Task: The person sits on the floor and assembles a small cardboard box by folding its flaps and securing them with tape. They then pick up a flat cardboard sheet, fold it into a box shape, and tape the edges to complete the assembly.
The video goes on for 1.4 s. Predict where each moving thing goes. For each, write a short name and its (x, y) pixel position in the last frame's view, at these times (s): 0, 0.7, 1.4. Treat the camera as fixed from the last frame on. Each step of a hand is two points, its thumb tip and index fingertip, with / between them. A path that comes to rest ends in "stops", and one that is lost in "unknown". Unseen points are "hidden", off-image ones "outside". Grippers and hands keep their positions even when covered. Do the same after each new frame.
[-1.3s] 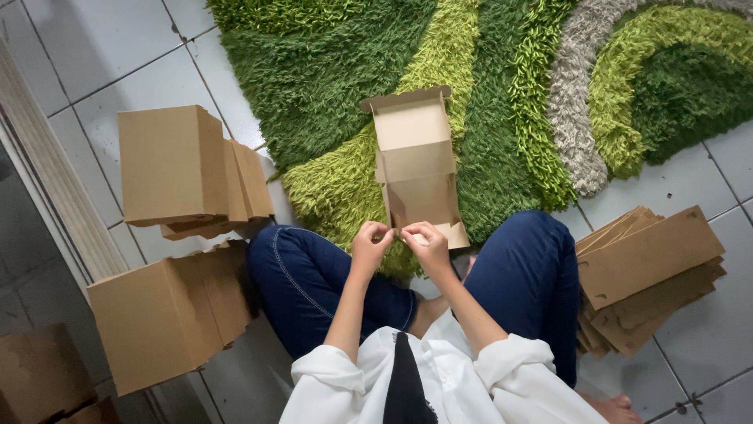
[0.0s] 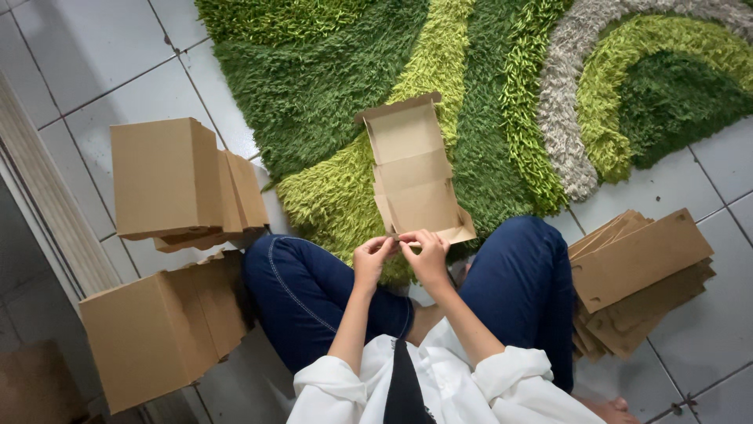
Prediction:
left hand: (396, 238)/(395, 237) (391, 261)/(398, 237) (390, 265)/(402, 239)

